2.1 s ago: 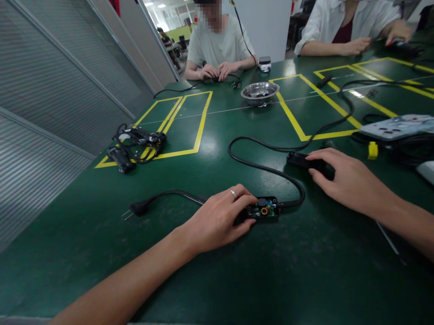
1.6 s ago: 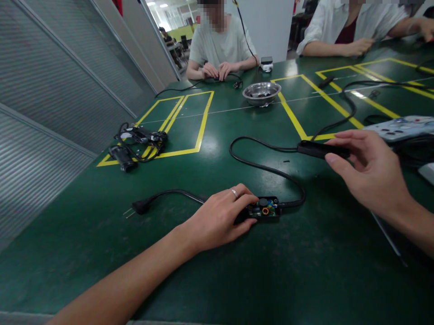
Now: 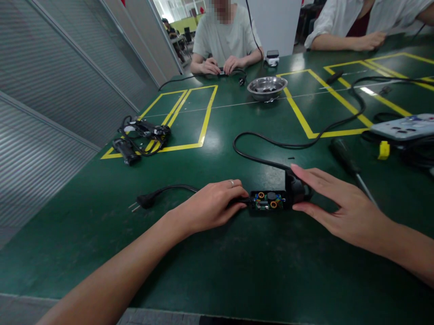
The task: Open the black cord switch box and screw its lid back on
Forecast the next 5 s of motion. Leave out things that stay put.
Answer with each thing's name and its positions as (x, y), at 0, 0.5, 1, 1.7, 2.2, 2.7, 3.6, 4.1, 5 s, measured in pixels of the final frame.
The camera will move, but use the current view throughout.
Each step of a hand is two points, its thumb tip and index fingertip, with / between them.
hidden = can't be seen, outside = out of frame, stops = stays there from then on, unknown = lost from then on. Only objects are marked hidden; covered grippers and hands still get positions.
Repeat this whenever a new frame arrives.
black switch box lid: (298, 187) (269, 197) (270, 197) (278, 193) stops
black switch box base: (269, 209) (268, 208) (269, 208) (286, 207) stops
power cord with circuit board: (269, 200) (246, 201) (266, 199) (297, 197) stops
long screwdriver with dark green handle: (358, 174) (358, 174) (358, 174) (358, 174) (370, 151) (404, 133) (395, 145) stops
small black screw: (292, 158) (292, 158) (292, 158) (292, 158) (292, 158) (292, 158) (284, 187) stops
left hand: (244, 204)/(250, 202) (242, 205)/(246, 203) (254, 213)/(260, 184) (273, 225)/(274, 181) (264, 216)/(289, 202) (267, 220)/(286, 208) (268, 216)/(289, 206) (269, 216)/(290, 205) (266, 214)/(290, 205)
right hand: (299, 204)/(290, 167) (289, 209)/(266, 202) (285, 210)/(265, 196) (334, 153)/(351, 145) (360, 129)/(346, 141) (408, 120)/(421, 114) (394, 130)/(395, 128) stops

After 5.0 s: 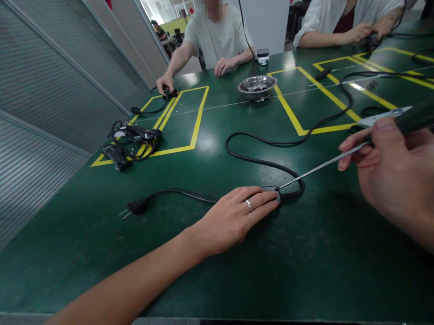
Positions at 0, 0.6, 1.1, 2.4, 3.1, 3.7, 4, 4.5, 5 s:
black switch box base: (275, 207) (275, 207) (275, 207) (275, 207) (275, 207) (262, 208) (267, 206) stops
long screwdriver with dark green handle: (368, 143) (372, 146) (362, 138) (371, 143) (373, 135) (424, 126) (353, 147) (325, 158) (304, 157)
small black screw: hidden hidden hidden hidden hidden (305, 172) (265, 193) (251, 200) (246, 177)
left hand: (257, 215)/(280, 204) (255, 214)/(280, 204) (255, 214)/(279, 202) (257, 216)/(280, 203) (259, 214)/(279, 199) (251, 212)/(253, 190) (255, 211)/(256, 189) (246, 204)/(249, 187) (230, 184)/(236, 176)
right hand: (371, 125)/(372, 127) (373, 126)/(376, 128) (373, 126)/(364, 129) (378, 119)/(378, 128) (396, 105)/(384, 115) outside (375, 119)/(357, 129) (346, 140)/(332, 142) (333, 146)/(313, 148)

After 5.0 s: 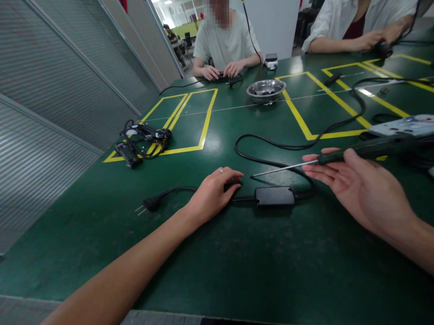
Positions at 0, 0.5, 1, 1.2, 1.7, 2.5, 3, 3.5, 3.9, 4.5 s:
long screwdriver with dark green handle: (318, 161) (306, 167) (319, 159) (339, 157) (339, 161) (342, 162) (346, 167) (347, 167) (351, 171) (346, 167)
small black screw: (255, 179) (244, 183) (246, 178) (260, 188) (258, 200) hidden hidden hidden hidden hidden
left hand: (238, 185)/(244, 177) (237, 184)/(241, 177) (238, 180)/(243, 175) (240, 184)/(247, 179) (245, 199)/(256, 192) (252, 207)/(260, 202) (257, 210)/(262, 193) stops
right hand: (346, 150)/(324, 152) (327, 160)/(319, 157) (345, 148)/(331, 148) (366, 137)/(350, 144) (366, 140)/(350, 146) (373, 138)/(355, 145) (389, 151)/(363, 151) (395, 148)/(364, 150) (373, 152)/(364, 155) (368, 151)/(362, 155)

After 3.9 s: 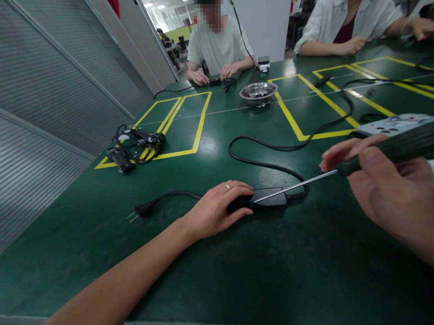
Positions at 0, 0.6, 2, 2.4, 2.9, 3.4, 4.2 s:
long screwdriver with dark green handle: (337, 171) (333, 167) (333, 166) (340, 172) (333, 164) (332, 165) (333, 156)
right hand: (357, 152)/(349, 155) (352, 151)/(347, 155) (366, 156)/(356, 129) (362, 154)/(355, 145) (352, 158)/(350, 147) (353, 160)/(347, 137) (350, 148)/(350, 135)

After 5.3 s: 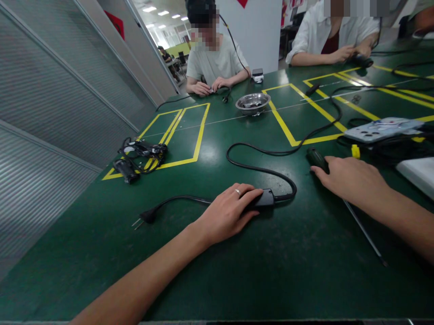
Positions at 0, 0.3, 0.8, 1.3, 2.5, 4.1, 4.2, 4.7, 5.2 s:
black switch box lid: (258, 198) (190, 193) (146, 196) (141, 186) (290, 161) (289, 169) stops
black switch box base: (261, 209) (192, 202) (151, 202) (154, 199) (157, 196) (165, 198) (165, 198) (207, 199) (252, 199)
power cord with circuit board: (279, 199) (214, 190) (170, 190) (153, 194) (156, 192) (143, 160) (146, 169) (152, 174) (173, 176)
long screwdriver with dark green handle: (336, 188) (341, 180) stops
left hand: (256, 213)/(263, 191) (189, 207)/(193, 186) (154, 200)/(156, 187) (152, 191)/(147, 176) (158, 194)/(157, 183) (139, 163)/(142, 169) (144, 168)/(144, 172) (154, 173)/(153, 173) (179, 176)/(173, 175)
right hand: (312, 167)/(325, 172) (312, 167)/(324, 172) (311, 168)/(323, 170) (311, 153)/(330, 132) (298, 147)/(286, 153) (215, 237)/(210, 213) (187, 235)/(183, 213) (162, 207)/(166, 209) (254, 208)/(246, 196)

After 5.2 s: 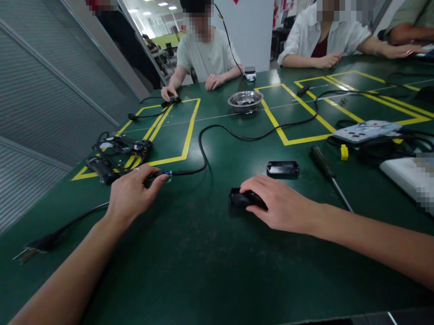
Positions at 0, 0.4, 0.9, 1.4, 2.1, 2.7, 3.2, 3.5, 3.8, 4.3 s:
black switch box base: (247, 200) (253, 211) (253, 211) (248, 216) stops
power cord with circuit board: (159, 176) (213, 179) (244, 205) (248, 207) stops
left hand: (166, 176)/(160, 174) (222, 183)/(208, 176) (253, 227)/(246, 195) (243, 223)/(246, 198) (242, 224)/(246, 201) (242, 223)/(248, 200) (243, 223)/(248, 200) (244, 223)/(247, 200) (243, 223)/(247, 199) (235, 225)/(241, 199)
right hand: (249, 209)/(240, 196) (269, 200)/(262, 173) (270, 201)/(258, 194) (272, 202)/(262, 195) (273, 203)/(265, 200) (274, 206)/(267, 204) stops

